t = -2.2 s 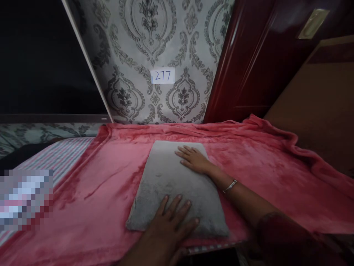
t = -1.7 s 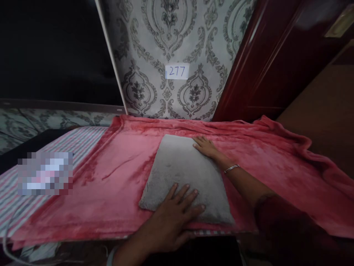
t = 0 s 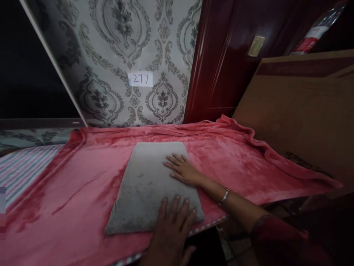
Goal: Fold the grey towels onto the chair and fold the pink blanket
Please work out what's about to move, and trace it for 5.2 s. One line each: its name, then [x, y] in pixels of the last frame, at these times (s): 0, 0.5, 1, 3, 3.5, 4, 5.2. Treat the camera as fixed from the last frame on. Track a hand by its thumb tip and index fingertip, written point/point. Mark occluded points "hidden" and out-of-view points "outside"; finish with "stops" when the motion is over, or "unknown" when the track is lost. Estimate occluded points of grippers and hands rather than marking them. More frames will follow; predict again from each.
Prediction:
folded grey towel: [155, 185] [155, 185] [155, 185] [185, 150] [252, 175] outside hidden
left hand: [189, 243]/[196, 210] [183, 241]/[195, 212] [122, 187]/[125, 182] unknown
right hand: [170, 175]/[163, 163] [173, 149]/[173, 143] [193, 171]/[191, 164] [193, 155]/[188, 152] unknown

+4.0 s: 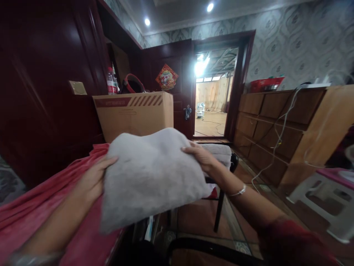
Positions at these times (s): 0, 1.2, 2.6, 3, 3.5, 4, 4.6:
folded grey towel: [152, 176] [202, 157] [202, 156] [201, 156] [201, 155] [200, 159] [186, 172]
left hand: [120, 161]/[125, 156] [178, 140]/[179, 135] [191, 161]/[193, 140] [181, 162]/[185, 140] [182, 161]/[184, 140] [151, 178]/[152, 159] outside
right hand: [181, 150]/[178, 142] [222, 143]/[221, 138] [211, 161]/[206, 138] [219, 166]/[212, 139] [218, 163]/[211, 139] [204, 158]/[198, 141] [103, 253]/[92, 239]

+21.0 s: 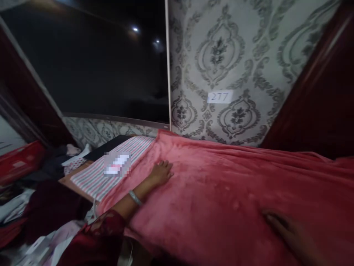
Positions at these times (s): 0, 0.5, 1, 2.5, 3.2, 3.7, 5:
pink fleece blanket: [238, 199] [238, 199] [238, 199] [238, 199] [238, 199] [204, 179] [201, 181]
smartphone with lit screen: [117, 165] [117, 165] [117, 165] [115, 164] [104, 164] stops
left hand: [172, 174]/[172, 165] [145, 189]/[146, 177] [132, 188]/[133, 179] [113, 173]/[106, 164] [115, 177]/[115, 173] [119, 200]/[118, 196] unknown
right hand: [268, 216]/[263, 216] [193, 178]/[191, 179] [174, 169]/[170, 170] [161, 166]/[158, 168] [163, 162]/[159, 162] [157, 149]/[148, 145] [143, 150]/[140, 144]

